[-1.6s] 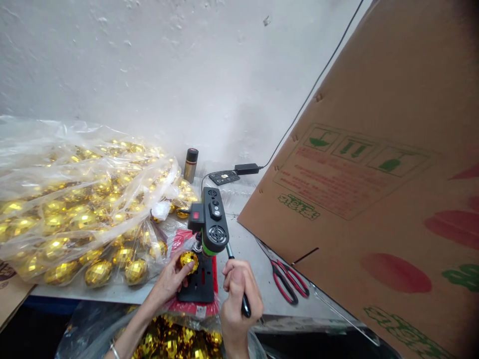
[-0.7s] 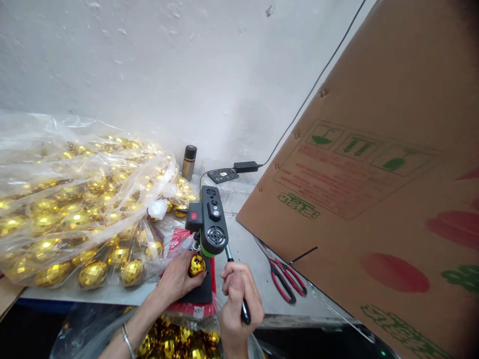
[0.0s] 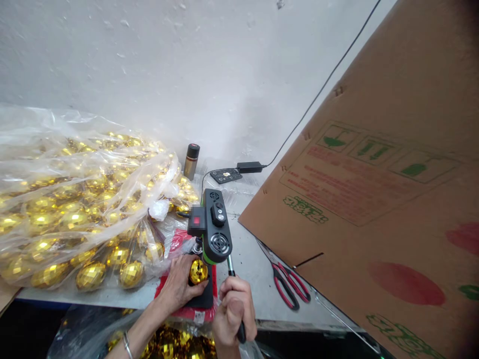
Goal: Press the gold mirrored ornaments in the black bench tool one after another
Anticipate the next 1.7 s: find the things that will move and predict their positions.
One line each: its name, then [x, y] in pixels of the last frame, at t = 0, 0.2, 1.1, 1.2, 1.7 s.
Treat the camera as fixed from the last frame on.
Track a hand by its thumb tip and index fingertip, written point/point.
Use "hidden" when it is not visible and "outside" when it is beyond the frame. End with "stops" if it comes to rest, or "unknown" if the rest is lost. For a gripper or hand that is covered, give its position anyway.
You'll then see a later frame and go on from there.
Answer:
right hand: [234, 296]/[217, 303] [234, 297]/[218, 305] [234, 298]/[217, 307] [235, 299]/[217, 307] [239, 286]/[224, 303]

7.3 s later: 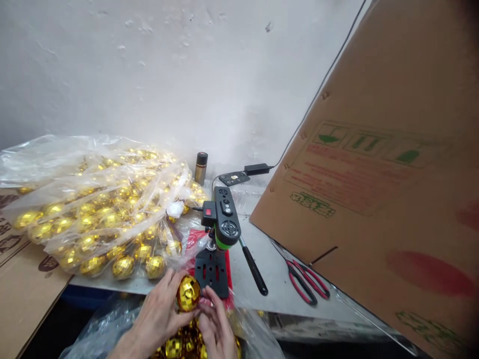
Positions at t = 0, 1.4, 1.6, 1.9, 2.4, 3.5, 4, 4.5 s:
gold mirrored ball ornament: hidden hidden [169, 247] [181, 246] [179, 271] [205, 263] [212, 265] [214, 269]
black-handled lever of the bench tool: [254, 269] [254, 269] [254, 269] [254, 269] [254, 269] [254, 269] [254, 269] [248, 283]
left hand: [188, 302]/[191, 275] [165, 245]/[163, 249] [161, 253]/[167, 240] [177, 253]/[185, 239] [175, 264]/[184, 262] [208, 268]/[203, 252] [215, 274]/[210, 255] [216, 279]/[212, 260]

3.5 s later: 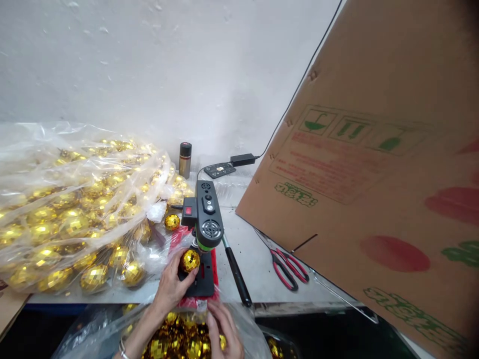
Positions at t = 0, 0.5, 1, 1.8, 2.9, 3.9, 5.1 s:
gold mirrored ball ornament: [190, 261] [198, 262] [200, 266] [202, 267] [203, 279] hidden hidden
gold mirrored ball ornament: [172, 221] [172, 221] [172, 221] [172, 221] [172, 221] [184, 261] [200, 265]
black-handled lever of the bench tool: [237, 274] [237, 274] [231, 284] [233, 286] [238, 272] [239, 271] [238, 279]
left hand: [193, 266]/[188, 249] [200, 270]/[195, 251] [202, 275]/[197, 256] [203, 277]/[199, 256] [204, 296]/[199, 266] [191, 263]/[186, 247] [206, 271]/[203, 256]
right hand: [211, 316]/[205, 306] [235, 300]/[243, 275] [232, 281]/[216, 294] [231, 284]/[216, 297] [235, 260]/[224, 284] [233, 253]/[225, 279] [232, 268]/[222, 288]

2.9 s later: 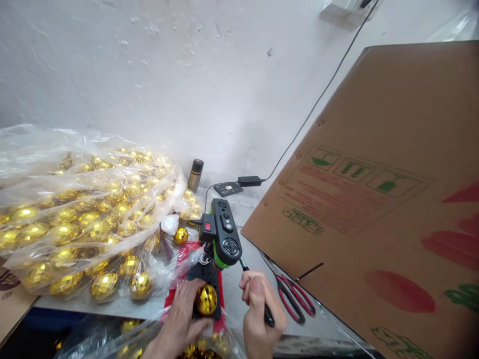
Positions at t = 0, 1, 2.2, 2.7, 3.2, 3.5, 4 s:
gold mirrored ball ornament: [181, 236] [191, 277] [206, 284] stops
black-handled lever of the bench tool: [256, 293] [258, 292] [256, 301] [246, 309] [245, 310] [244, 308] [236, 308]
left hand: [207, 319]/[203, 285] [198, 280]/[192, 262] [210, 291]/[207, 275] stops
right hand: [252, 281]/[241, 304] [251, 274]/[244, 300] [248, 288]/[240, 308] [246, 305]/[229, 317] [243, 306]/[228, 318] [243, 306]/[229, 318] [238, 304]/[224, 316]

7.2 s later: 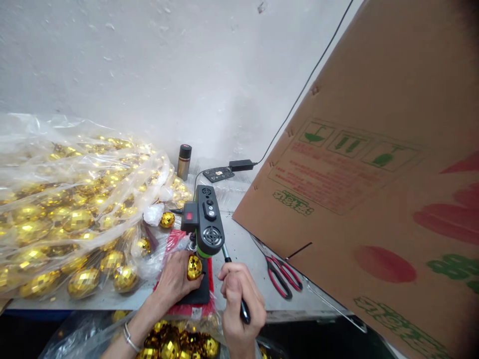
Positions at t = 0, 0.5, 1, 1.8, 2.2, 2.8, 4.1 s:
gold mirrored ball ornament: [167, 219] [167, 219] [167, 219] [167, 219] [167, 219] [167, 219] [169, 232]
black-handled lever of the bench tool: [236, 286] [236, 286] [234, 287] [230, 293] [229, 292] [221, 289] [234, 281]
left hand: [198, 272]/[194, 261] [199, 285]/[196, 261] [197, 277]/[198, 260] [196, 279]/[196, 263] [197, 279]/[197, 260] [197, 276]/[198, 259] [173, 228]/[171, 227]
right hand: [231, 275]/[219, 295] [230, 274]/[218, 293] [229, 279]/[217, 300] [228, 289]/[213, 302] [227, 289]/[213, 299] [224, 289]/[209, 298] [232, 268]/[217, 289]

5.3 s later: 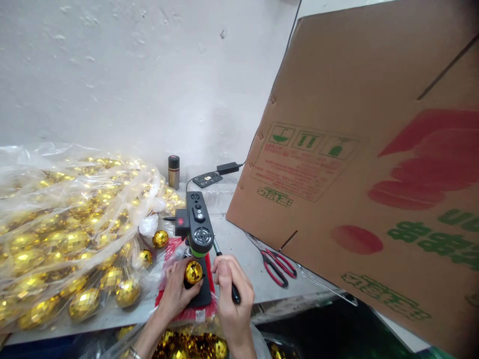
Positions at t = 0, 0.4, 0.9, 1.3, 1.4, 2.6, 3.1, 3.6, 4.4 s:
gold mirrored ball ornament: [193, 272] [194, 273] [194, 273] [194, 274] [194, 273] [192, 282] hidden hidden hidden
gold mirrored ball ornament: [160, 239] [160, 239] [160, 239] [160, 239] [160, 239] [160, 239] [164, 235] [174, 248] [195, 273]
black-handled lever of the bench tool: [227, 274] [223, 284] [224, 287] [224, 287] [224, 287] [230, 272] [225, 281] [229, 271] [228, 278]
left hand: [197, 279]/[194, 262] [198, 282]/[195, 266] [198, 284]/[194, 269] [198, 284]/[194, 268] [198, 284]/[194, 269] [195, 298]/[192, 271] [168, 238]/[166, 229] unknown
right hand: [223, 264]/[215, 286] [222, 279]/[211, 296] [222, 286]/[209, 295] [223, 285]/[209, 295] [223, 285]/[209, 295] [224, 267]/[215, 286] [223, 272]/[212, 294] [225, 257]/[215, 282] [223, 268]/[214, 287]

